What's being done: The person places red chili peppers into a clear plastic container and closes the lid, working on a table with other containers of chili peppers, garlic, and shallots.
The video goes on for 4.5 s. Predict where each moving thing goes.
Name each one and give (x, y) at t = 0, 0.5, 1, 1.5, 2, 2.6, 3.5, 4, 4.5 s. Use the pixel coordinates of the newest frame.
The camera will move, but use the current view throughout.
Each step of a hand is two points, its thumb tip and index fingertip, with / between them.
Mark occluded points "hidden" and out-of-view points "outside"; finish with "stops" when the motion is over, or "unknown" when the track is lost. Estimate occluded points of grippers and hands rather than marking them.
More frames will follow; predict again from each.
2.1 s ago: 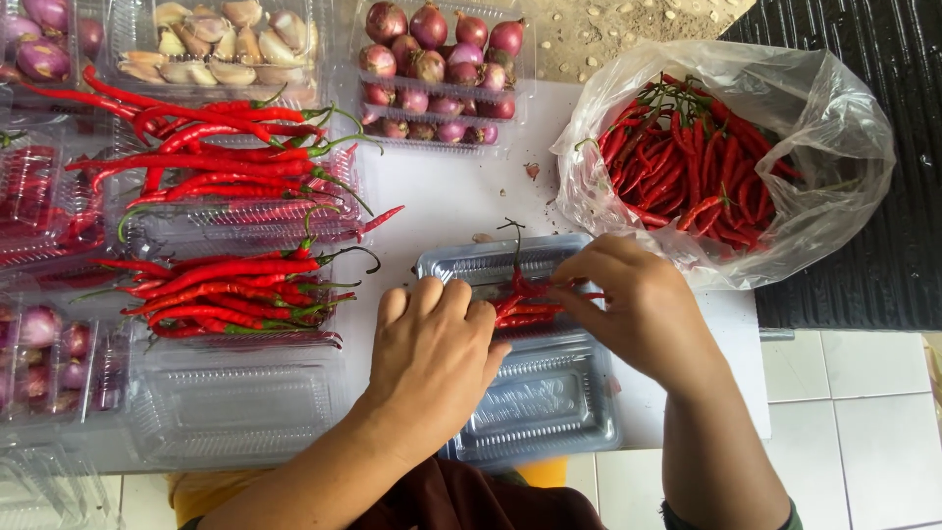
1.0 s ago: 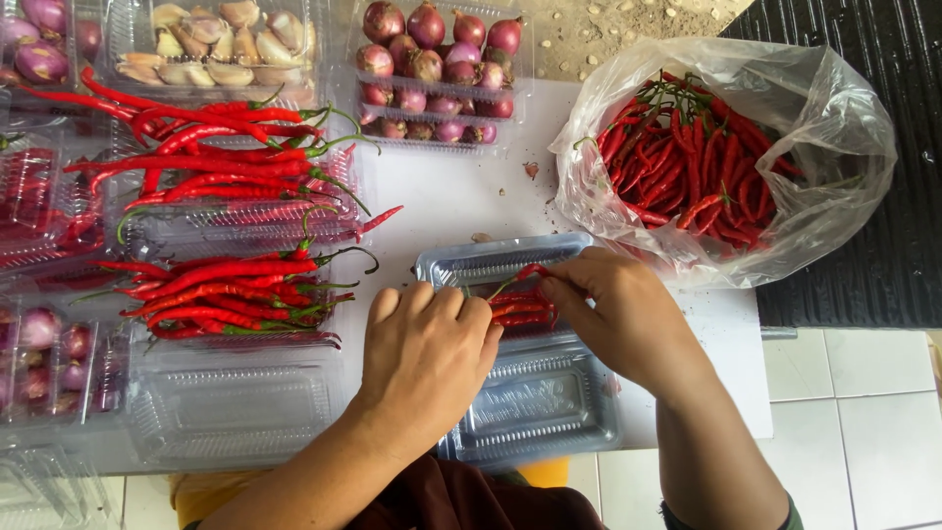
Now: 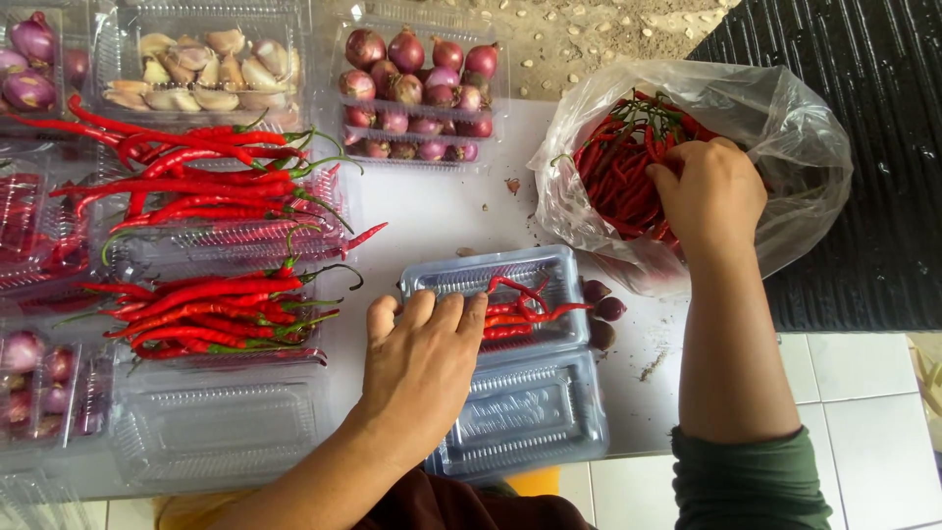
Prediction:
small bunch of red chili peppers: hidden hidden (669, 156) (706, 149) (646, 261) (521, 287) (502, 282) (494, 285) (492, 285)
left hand: (460, 339)/(474, 293) (455, 341)/(470, 294) (456, 340)/(470, 294) (456, 337)/(472, 292) (510, 338)/(475, 246) (447, 325)/(453, 289) (431, 314)/(436, 274) (465, 320)/(460, 299) (448, 324)/(456, 301)
right hand: (659, 174)/(671, 163) (661, 207)/(647, 166) (645, 217)/(633, 165) (701, 166)/(702, 132) (654, 289)/(646, 246) (558, 314)/(543, 264) (553, 290)/(549, 270) (532, 309)/(527, 282) (531, 294)/(540, 283)

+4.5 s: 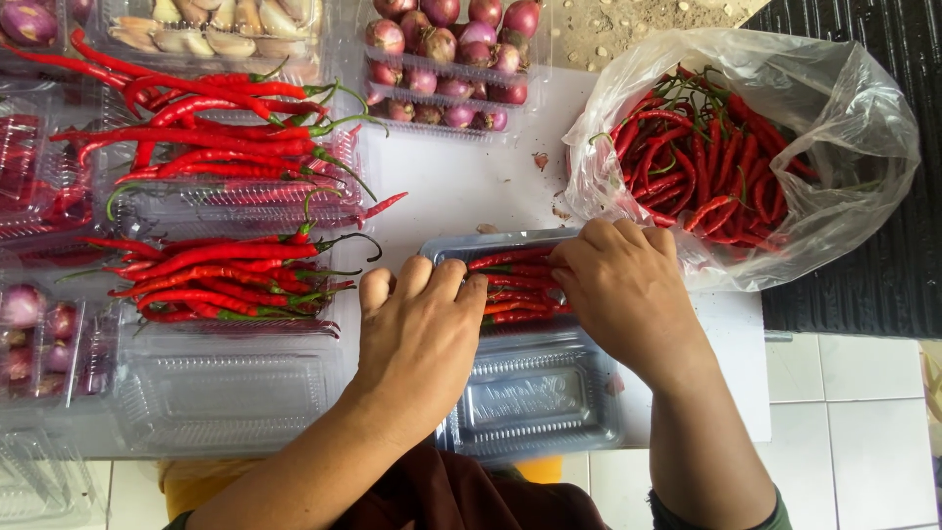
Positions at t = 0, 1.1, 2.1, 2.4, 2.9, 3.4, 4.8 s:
thin red chili pepper: hidden (776, 194) (541, 290) (539, 289) (539, 289) (539, 289) hidden
red chili pepper with green stem: hidden hidden hidden hidden (670, 219) (817, 162) (532, 271)
left hand: (468, 303)/(477, 279) (468, 317)/(495, 269) (490, 309)/(509, 245) (497, 320)/(511, 278) (486, 327)/(511, 282) (502, 322)/(514, 277) (476, 320)/(487, 272)
right hand: (556, 277)/(567, 267) (814, 205)/(827, 182) (566, 300)/(551, 286) (640, 244)/(637, 224) (675, 234)/(682, 208) (755, 190)/(787, 172) (705, 205)/(697, 176)

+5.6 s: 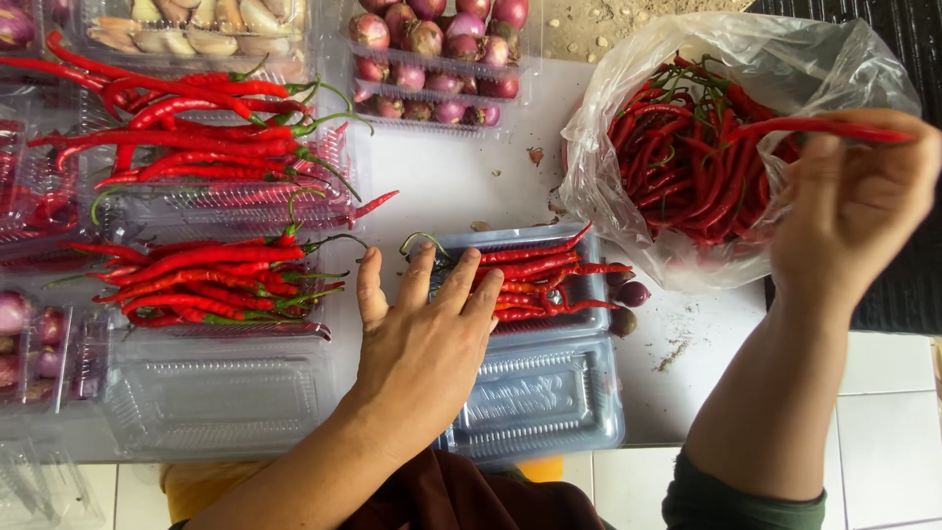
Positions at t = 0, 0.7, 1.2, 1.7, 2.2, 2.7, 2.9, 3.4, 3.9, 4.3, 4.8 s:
long red chili pepper: (817, 128) (573, 279) (536, 305) (531, 317) (553, 313) (553, 313) (553, 313) hidden hidden hidden hidden
curved red chili pepper: hidden hidden hidden hidden hidden (762, 138) (642, 232) (542, 309) (527, 309) (550, 310) (527, 324)
left hand: (490, 320)/(486, 274) (478, 306)/(496, 252) (479, 316)/(491, 282) (472, 321)/(476, 331) (485, 324)/(490, 310) (483, 323)/(490, 305) (497, 317)/(494, 311) (485, 318)/(486, 297) (485, 315)/(475, 329) (504, 329)/(519, 298) (486, 329)/(497, 306)
right hand: (828, 127)/(852, 121) (589, 299)/(614, 284) (573, 328)/(573, 310) (565, 331)/(564, 315) (720, 205)/(719, 179) (792, 146)/(800, 157) (658, 241)/(653, 222) (547, 319)/(545, 291) (555, 336)/(559, 319) (583, 321)/(587, 301) (559, 324)/(553, 307)

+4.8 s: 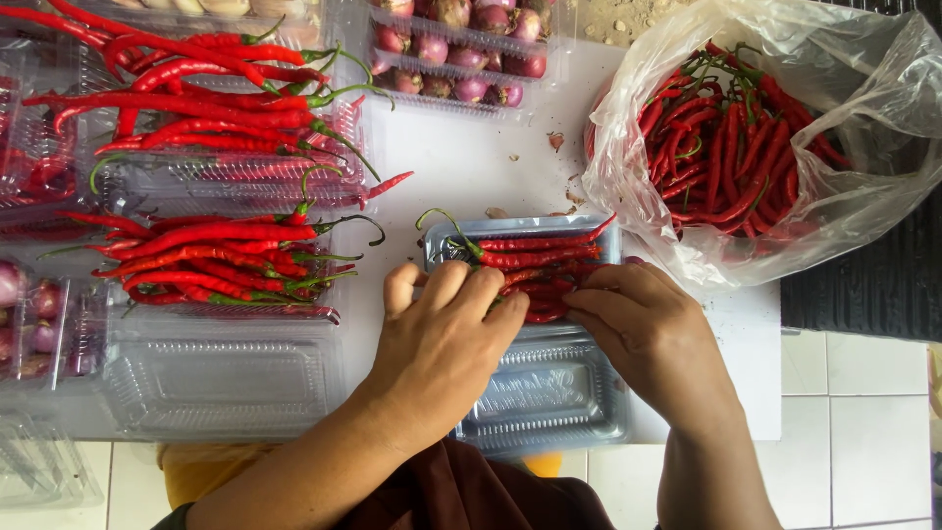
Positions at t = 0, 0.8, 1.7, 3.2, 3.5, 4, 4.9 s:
clear plastic clamshell container: (527, 324) (527, 324) (527, 324) (527, 324) (527, 324) (527, 324) (559, 334)
curved red chili pepper: (545, 314) (556, 302) (571, 307) (571, 307) (571, 307) (571, 307) hidden
left hand: (503, 317)/(515, 294) (506, 333)/(518, 297) (435, 398)/(465, 360) (439, 405)/(460, 362) (438, 403)/(459, 356) (466, 417)/(479, 384) (477, 437)/(481, 398)
right hand: (578, 315)/(573, 298) (600, 310)/(600, 287) (646, 362)/(653, 334) (633, 379)/(660, 326) (648, 373)/(667, 330) (666, 374)/(680, 305) (691, 354)/(700, 296)

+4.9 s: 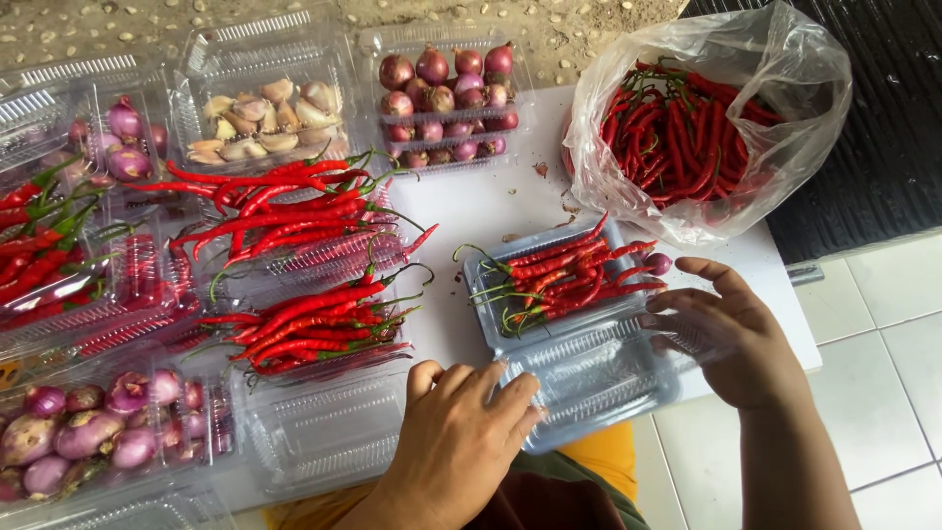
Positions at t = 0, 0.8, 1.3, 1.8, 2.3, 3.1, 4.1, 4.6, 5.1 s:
clear plastic clamshell container: (577, 318) (581, 319) (581, 318) (583, 315) (585, 314) (594, 322) (607, 339) (614, 340) (597, 334)
left hand: (539, 412)/(531, 379) (541, 412)/(536, 378) (496, 391)/(516, 357) (495, 388)/(510, 357) (497, 382)/(501, 369) (493, 396)/(510, 368) (502, 405)/(514, 379) (498, 406)/(516, 379) (490, 386)/(487, 360)
right hand: (688, 305)/(679, 260) (653, 318)/(662, 269) (640, 339)/(641, 318) (645, 344)/(652, 331) (696, 355)/(682, 318) (700, 286)/(650, 271) (710, 313)/(662, 280) (683, 337)/(664, 271) (674, 349)/(655, 266)

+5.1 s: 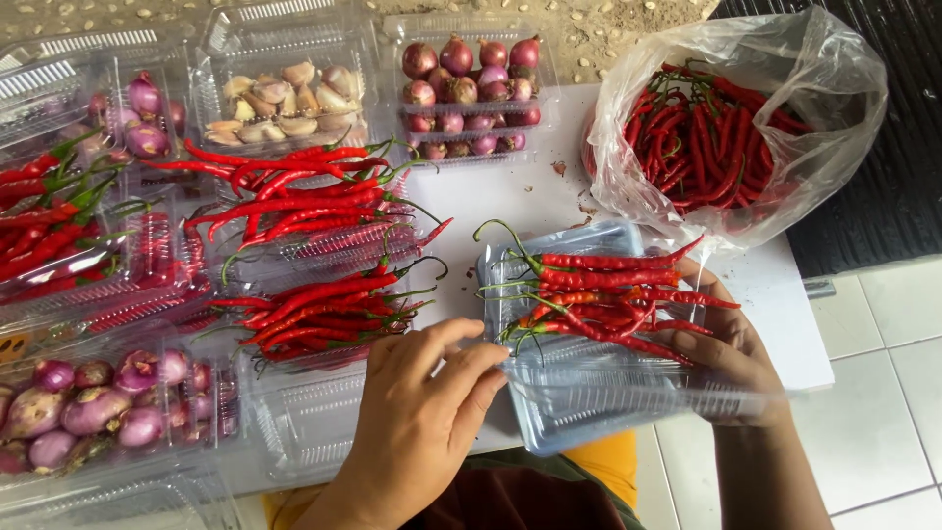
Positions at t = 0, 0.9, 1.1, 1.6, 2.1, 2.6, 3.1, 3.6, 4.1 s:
clear plastic clamshell container: (611, 331) (494, 320) (470, 318) (438, 341) (403, 345) (416, 350) (434, 365) (459, 385) (378, 425)
left hand: (502, 379)/(501, 353) (366, 384)/(358, 366) (351, 397)/(341, 373) (332, 460)/(317, 432) (315, 433)/(270, 374) (329, 462)/(277, 362) (344, 494)/(281, 357) (301, 502)/(375, 431) (369, 500)/(385, 420)
right hand: (687, 349)/(671, 264) (658, 349)/(572, 275) (670, 307)/(556, 271) (560, 298)/(529, 246) (521, 382)/(482, 265) (523, 382)/(497, 275) (554, 393)/(528, 323) (500, 316)/(484, 275) (389, 365)/(375, 283)

